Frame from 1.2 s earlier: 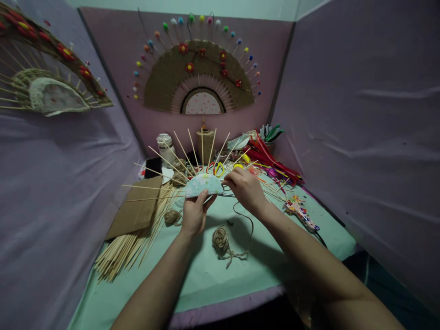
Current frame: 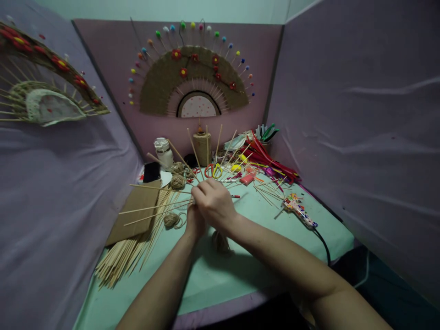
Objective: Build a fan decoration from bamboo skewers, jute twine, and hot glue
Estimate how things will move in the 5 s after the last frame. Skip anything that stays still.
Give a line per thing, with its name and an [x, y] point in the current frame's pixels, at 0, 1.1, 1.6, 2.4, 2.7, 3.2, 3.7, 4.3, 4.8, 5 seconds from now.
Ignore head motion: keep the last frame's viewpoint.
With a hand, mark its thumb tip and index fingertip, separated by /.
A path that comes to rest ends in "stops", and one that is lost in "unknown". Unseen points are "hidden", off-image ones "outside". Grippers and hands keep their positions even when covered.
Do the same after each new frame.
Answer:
semicircular fan base with bamboo skewers: hidden [197, 190] [203, 193] [205, 194] [206, 195] [212, 198] [211, 196] [214, 199] stops
right hand: [194, 193]/[196, 197] [222, 206]/[224, 195] [224, 204]/[233, 190] [225, 206]/[234, 191] [228, 208]/[238, 195] [226, 209]/[234, 195] [233, 207]/[241, 194] [227, 210]/[237, 192] stops

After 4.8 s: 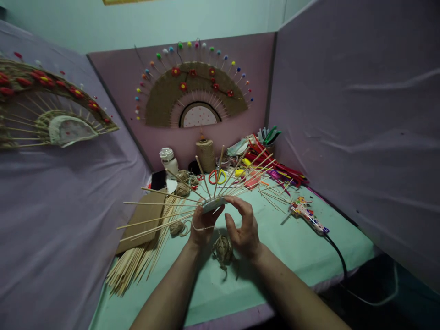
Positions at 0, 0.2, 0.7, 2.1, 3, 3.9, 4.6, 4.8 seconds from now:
semicircular fan base with bamboo skewers: [214, 204] [216, 205] [208, 200] [208, 199] [213, 203] [211, 205] [200, 202] [198, 202]
left hand: [200, 203]/[209, 199] [204, 206]/[210, 201] [189, 197]/[202, 193] [206, 198]/[210, 195] [213, 204]/[214, 197] unknown
right hand: [228, 216]/[233, 199] [230, 214]/[233, 198] [241, 211]/[254, 202] [234, 210]/[238, 194] [233, 210]/[236, 195] [233, 209]/[236, 195] [245, 197]/[248, 188] [268, 196]/[271, 188]

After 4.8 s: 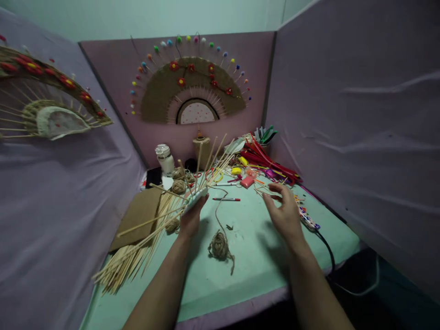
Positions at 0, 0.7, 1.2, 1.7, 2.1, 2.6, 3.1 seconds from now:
colorful patterned hot glue gun: [306, 217] [312, 201] [284, 201] [229, 215] [232, 211] stops
left hand: [203, 196]/[199, 189] [203, 195]/[197, 190] [204, 197]/[199, 192] [210, 198]/[207, 192] stops
right hand: [264, 193]/[267, 186] [303, 204]/[303, 203] [276, 216]/[273, 215] [223, 225]/[224, 231] [227, 220]/[228, 229] stops

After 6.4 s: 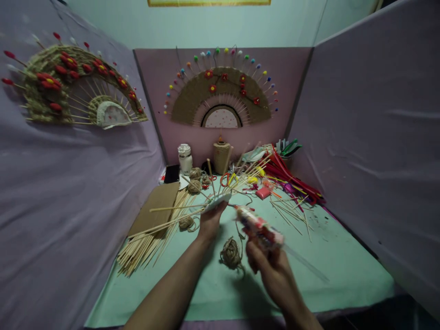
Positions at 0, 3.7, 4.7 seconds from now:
colorful patterned hot glue gun: [260, 228] [330, 238] [330, 238]
right hand: [250, 239]/[244, 242] [172, 262]/[179, 267] [243, 219]/[254, 205]

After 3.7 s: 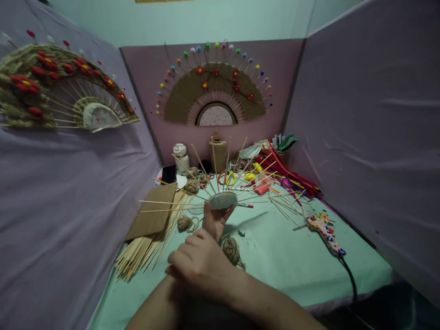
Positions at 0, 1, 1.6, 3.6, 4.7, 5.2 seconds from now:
left hand: [205, 196]/[218, 194] [205, 199]/[226, 199] [210, 203]/[226, 202] [219, 209]/[226, 199] [218, 198]/[222, 196] [225, 203]/[228, 200]
right hand: [169, 266]/[176, 270] [240, 218]/[250, 203] [241, 219]/[248, 204] [236, 225]/[242, 214] [238, 216]/[250, 199] [238, 215]/[250, 198]

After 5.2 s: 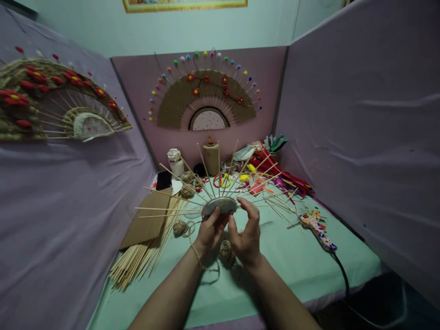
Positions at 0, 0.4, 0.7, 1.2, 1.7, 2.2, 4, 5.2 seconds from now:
semicircular fan base with bamboo skewers: [219, 206] [221, 209] [222, 208] [223, 210] [221, 213] [218, 211] [218, 208] [209, 201]
left hand: [219, 206]/[223, 203] [223, 208]/[224, 204] stops
right hand: [232, 216]/[242, 200] [231, 217]/[238, 200] [232, 215]/[240, 199] [231, 217]/[238, 202] [229, 220]/[234, 205] [229, 217]/[228, 208] [225, 221]/[220, 209] [221, 219]/[226, 209]

